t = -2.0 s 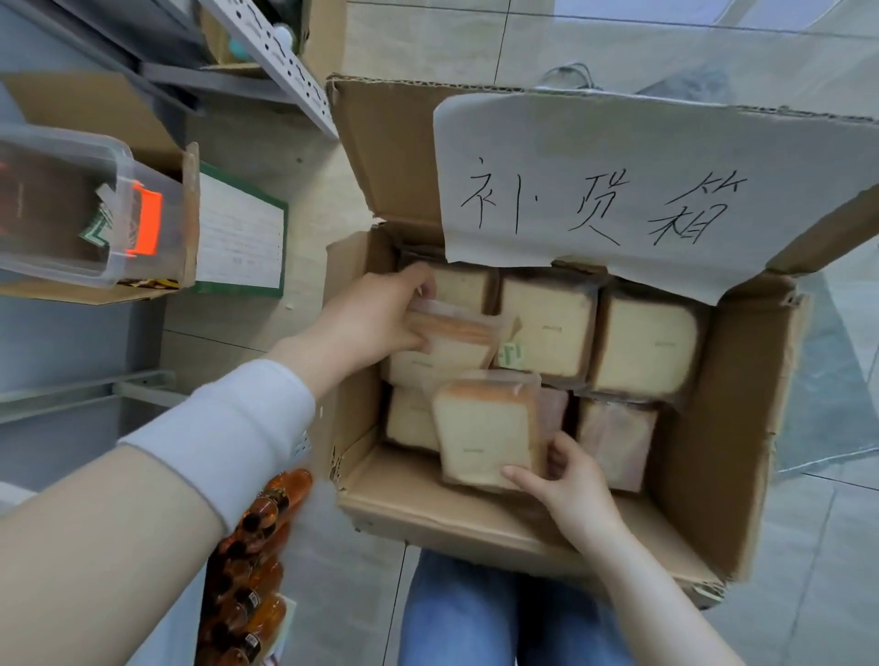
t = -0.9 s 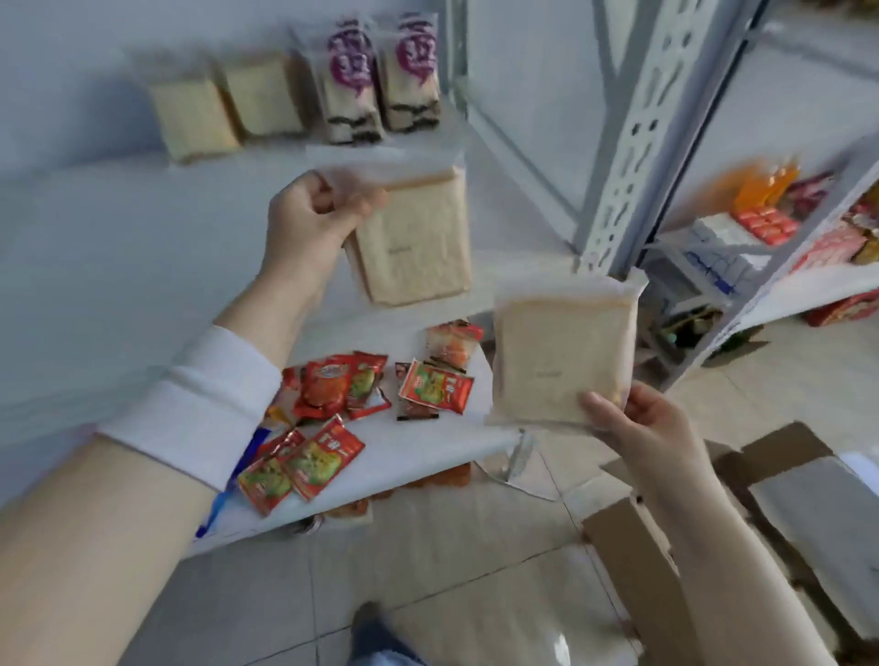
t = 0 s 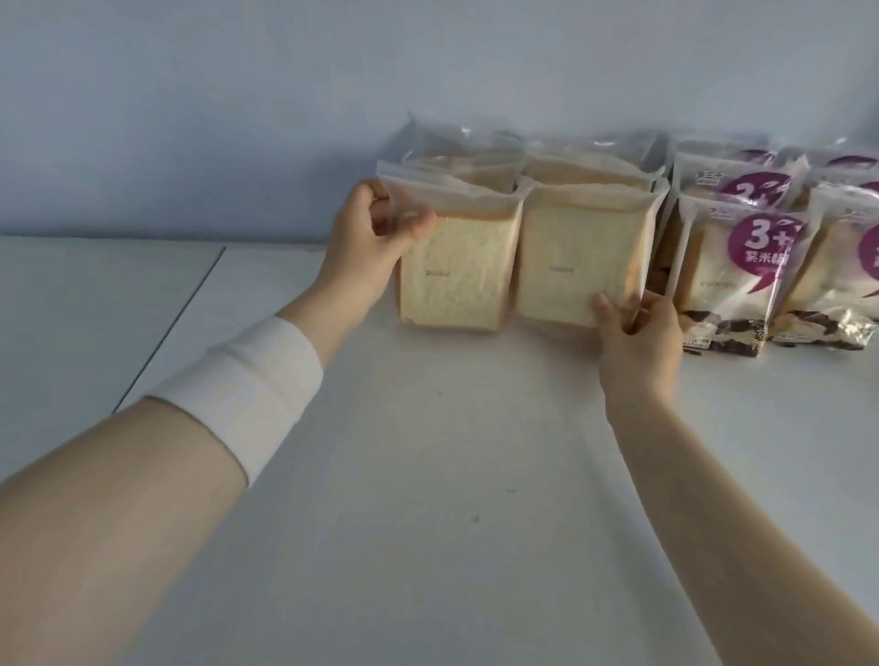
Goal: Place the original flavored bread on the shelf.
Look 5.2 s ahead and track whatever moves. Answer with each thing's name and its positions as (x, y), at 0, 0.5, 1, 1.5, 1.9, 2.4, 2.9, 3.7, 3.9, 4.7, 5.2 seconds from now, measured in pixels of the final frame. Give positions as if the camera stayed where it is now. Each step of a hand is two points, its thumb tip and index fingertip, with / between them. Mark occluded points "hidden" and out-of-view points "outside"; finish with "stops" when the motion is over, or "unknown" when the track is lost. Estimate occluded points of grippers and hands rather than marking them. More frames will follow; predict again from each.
packaged white bread slice: (456, 261) (452, 235) stops
packaged white bread slice: (582, 260) (580, 237) stops
packaged white bread slice with green label: outside outside outside outside outside outside outside outside outside outside (447, 319)
packaged white bread slice: outside outside outside outside outside outside outside outside outside outside (595, 321)
left hand: (429, 217)/(406, 197) (430, 207)/(365, 163) outside outside outside outside outside outside outside outside/(185, 647) (410, 274)/(386, 260)
right hand: (599, 290)/(618, 295) (574, 305)/(639, 264) outside unknown

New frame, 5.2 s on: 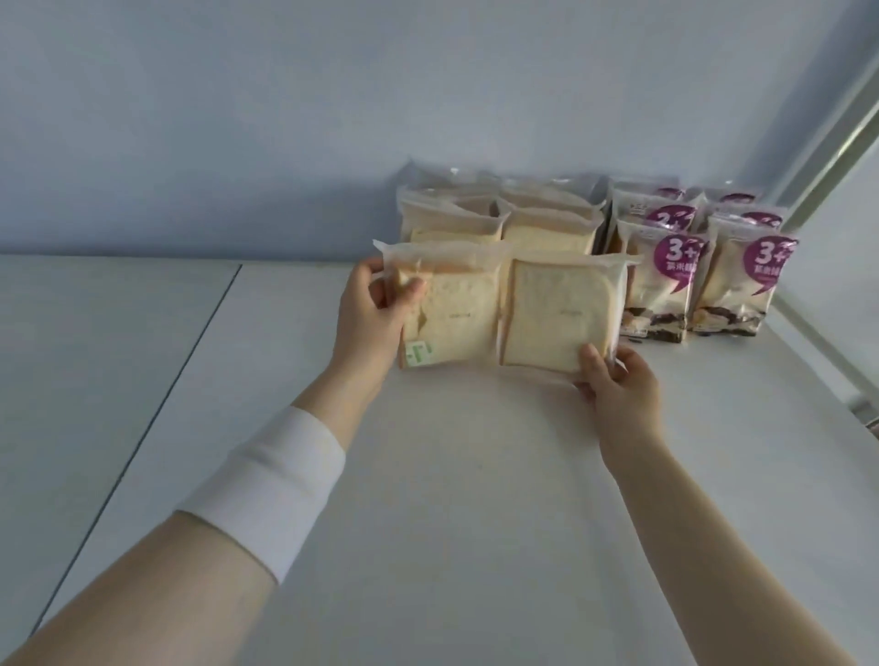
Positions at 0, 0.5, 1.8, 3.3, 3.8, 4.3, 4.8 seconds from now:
packaged white bread slice with green label: (450, 313) (444, 293) hidden hidden hidden (433, 257) (433, 257)
packaged white bread slice: (560, 316) (551, 280) stops
packaged white bread slice: outside outside outside outside outside outside (442, 363)
packaged white bread slice: hidden hidden hidden outside outside outside (573, 366)
left hand: (419, 280)/(400, 269) (423, 263)/(384, 241) outside outside outside outside (408, 341)/(393, 329)
right hand: (583, 345)/(588, 342) (568, 337)/(614, 317) unknown

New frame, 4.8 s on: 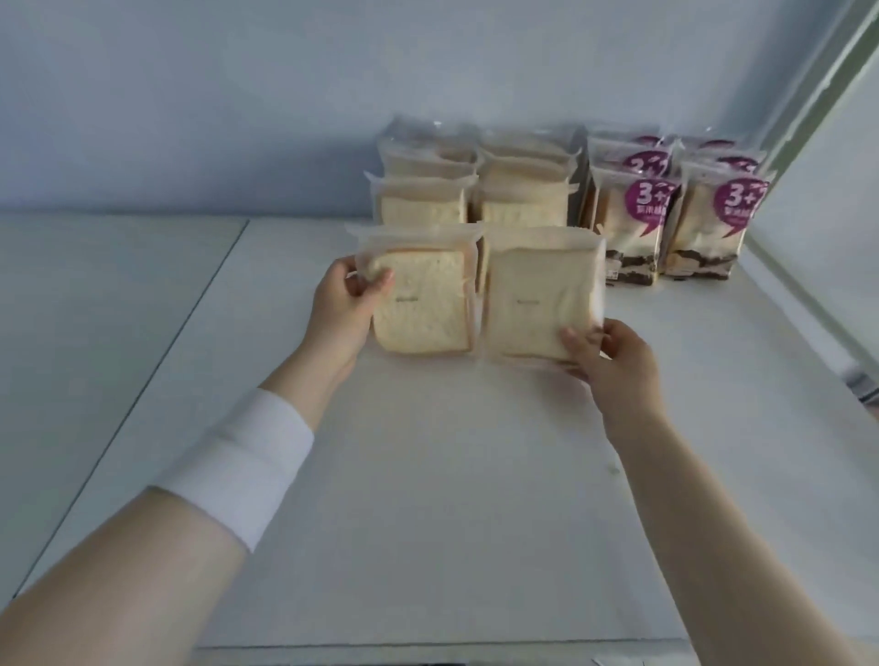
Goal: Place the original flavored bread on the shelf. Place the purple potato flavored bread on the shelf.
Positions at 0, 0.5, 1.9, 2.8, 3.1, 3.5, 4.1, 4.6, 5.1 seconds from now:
packaged white bread slice: (420, 298) (420, 268) hidden hidden hidden hidden hidden (415, 266) (415, 266)
packaged white bread slice: (541, 301) (525, 275) hidden hidden hidden hidden hidden (525, 283) (525, 283)
packaged purple swirl bread slice: outside outside outside outside outside outside outside (176, 405) (228, 203)
packaged purple swirl bread slice: outside outside outside outside outside outside outside (343, 443) (295, 193)
left hand: (386, 273)/(375, 265) (395, 242)/(369, 234) outside outside outside outside outside (148, 372)/(133, 332) (210, 190)/(197, 164)
right hand: (561, 327)/(573, 331) (542, 298)/(574, 287) outside outside outside outside outside (376, 465)/(389, 441) (315, 211)/(339, 199)

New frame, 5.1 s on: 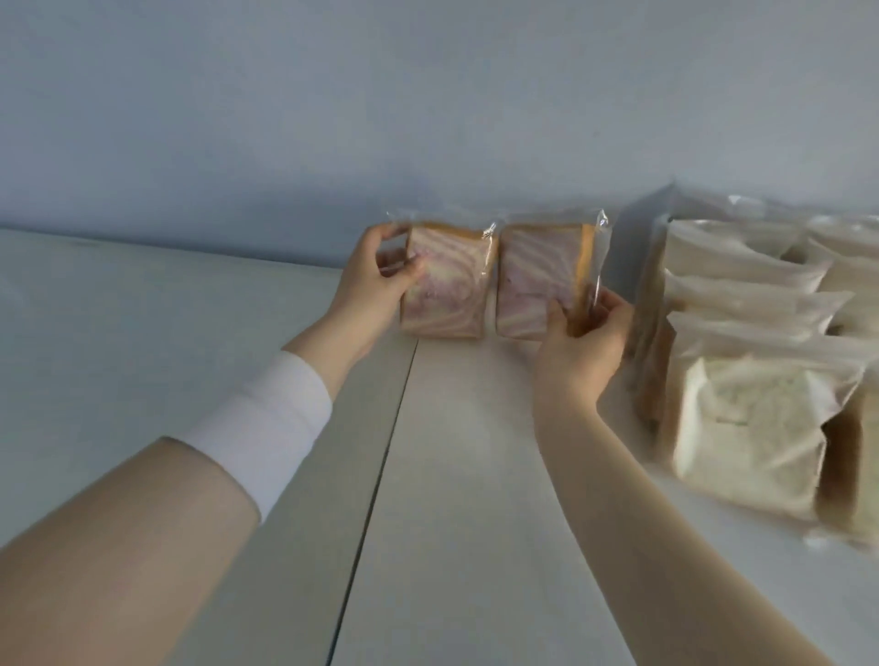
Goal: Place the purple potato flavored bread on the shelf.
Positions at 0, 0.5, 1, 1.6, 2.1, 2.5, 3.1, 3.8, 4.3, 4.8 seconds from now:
packaged purple swirl bread slice: (448, 282) (474, 253) (474, 234) stops
packaged purple swirl bread slice: (544, 280) (570, 262) (571, 245) stops
packaged purple swirl bread slice: outside outside outside outside outside outside outside hidden hidden (410, 473)
packaged purple swirl bread slice: outside outside outside outside outside outside outside hidden hidden (599, 473)
left hand: (421, 260)/(408, 225) (452, 238)/(428, 215) (643, 551)/(665, 464) unknown
right hand: (554, 301)/(587, 287) (564, 289)/(623, 283) (714, 630)/(764, 533) unknown

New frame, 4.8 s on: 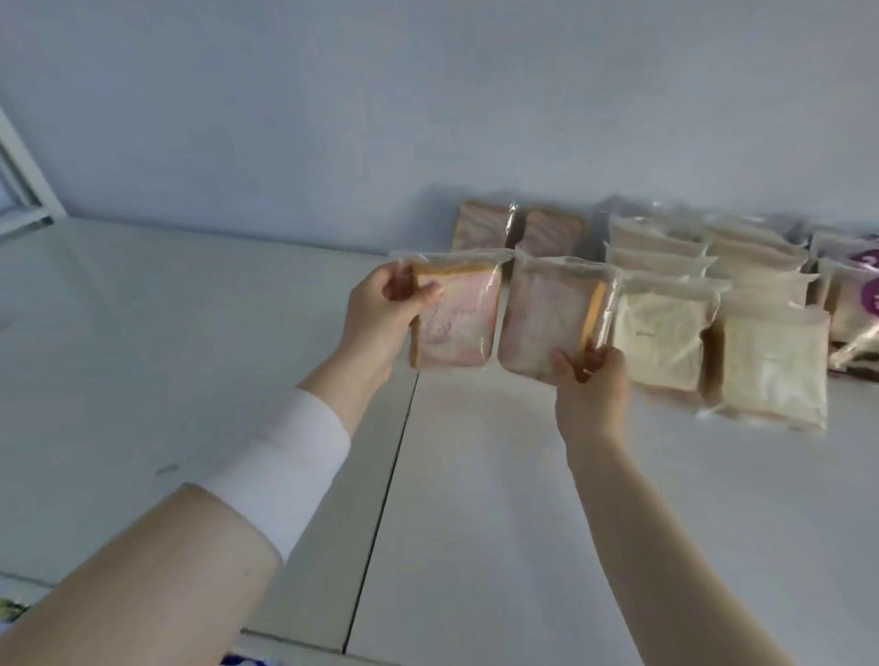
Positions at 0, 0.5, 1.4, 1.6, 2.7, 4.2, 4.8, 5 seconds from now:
packaged purple swirl bread slice: (456, 313) (480, 253) (473, 236) stops
packaged purple swirl bread slice: (554, 320) (546, 262) (545, 246) stops
packaged purple swirl bread slice: outside outside outside outside outside outside outside (458, 443)
packaged purple swirl bread slice: hidden hidden hidden hidden outside hidden outside (652, 538)
left hand: (437, 289)/(424, 270) (464, 234)/(453, 221) outside outside outside outside (587, 653)/(573, 628) (420, 412)/(414, 391)
right hand: (555, 348)/(575, 346) (549, 285)/(565, 288) outside unknown

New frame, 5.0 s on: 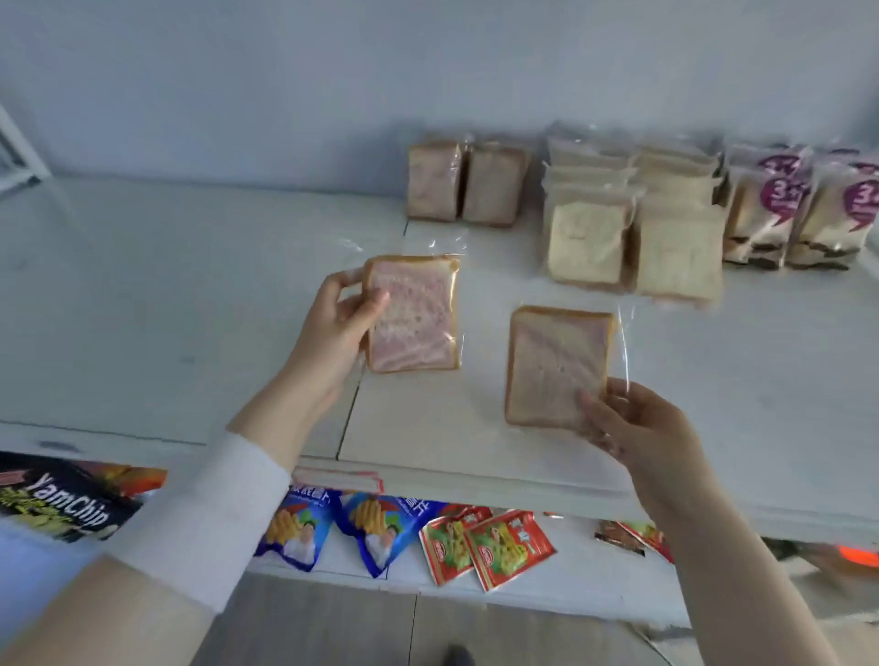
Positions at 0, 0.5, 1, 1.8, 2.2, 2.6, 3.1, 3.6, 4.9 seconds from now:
packaged purple swirl bread slice: (412, 313) (426, 196) (425, 185) stops
packaged purple swirl bread slice: (558, 368) (489, 203) stops
packaged purple swirl bread slice: outside outside outside outside outside outside outside outside (423, 242)
packaged purple swirl bread slice: outside outside outside outside outside outside outside outside (513, 268)
left hand: (381, 292)/(376, 277) (410, 185)/(402, 176) (408, 186)/(371, 171) outside outside outside outside outside (398, 220)/(400, 217)
right hand: (577, 397)/(576, 392) (500, 220)/(513, 224) (485, 234)/(532, 197) outside outside outside outside outside (518, 296)/(523, 292)

